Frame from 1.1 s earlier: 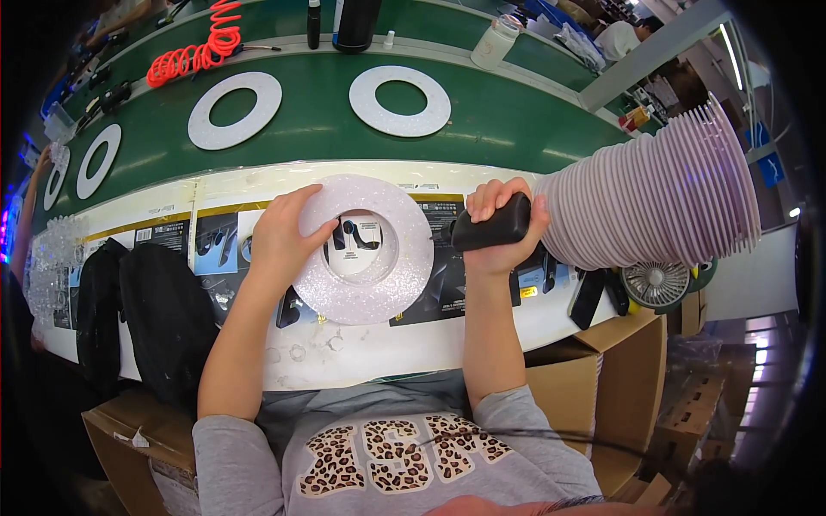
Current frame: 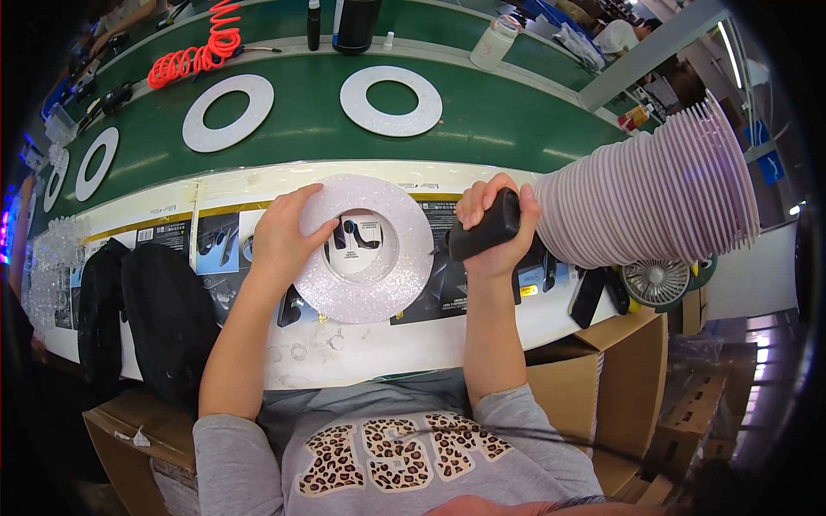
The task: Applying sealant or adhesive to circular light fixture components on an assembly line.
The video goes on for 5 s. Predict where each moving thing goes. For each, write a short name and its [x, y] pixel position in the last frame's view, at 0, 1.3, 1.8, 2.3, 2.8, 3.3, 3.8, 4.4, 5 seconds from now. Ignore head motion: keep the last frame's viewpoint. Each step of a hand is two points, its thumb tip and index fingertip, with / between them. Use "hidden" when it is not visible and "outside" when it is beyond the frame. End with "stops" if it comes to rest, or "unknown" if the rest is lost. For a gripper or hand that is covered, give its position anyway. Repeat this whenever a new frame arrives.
black glue squeeze bottle: [487, 230] [436, 266] [436, 263] [440, 260] [420, 280] [405, 286] [404, 284] [399, 313] [395, 312]
right hand: [531, 188]/[492, 206] [479, 219]/[437, 251] [479, 218]/[437, 249] [484, 213]/[441, 244] [490, 237]/[436, 266] [466, 241]/[415, 274] [461, 239]/[414, 270] [440, 266]/[401, 309] [437, 267]/[393, 306]

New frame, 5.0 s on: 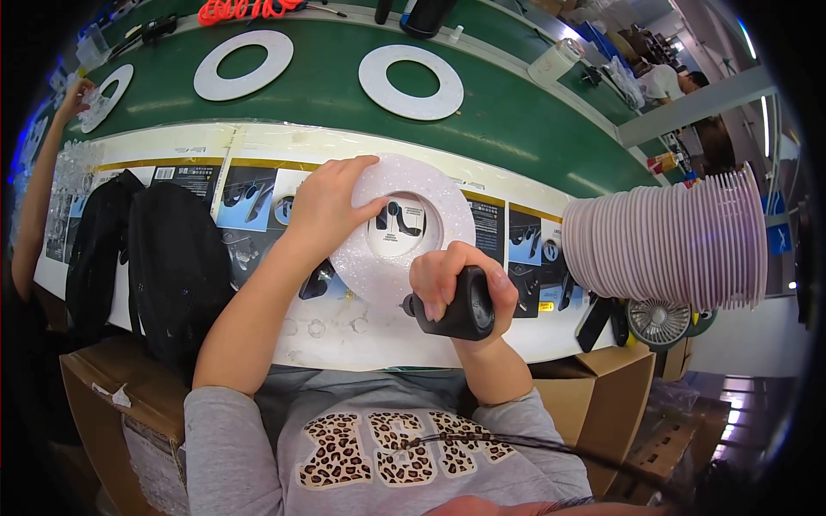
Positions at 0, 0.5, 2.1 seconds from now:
black glue squeeze bottle: [453, 306] [486, 297] [486, 278]
right hand: [509, 270]/[447, 299] [555, 256]/[500, 288] [524, 233]/[480, 263]

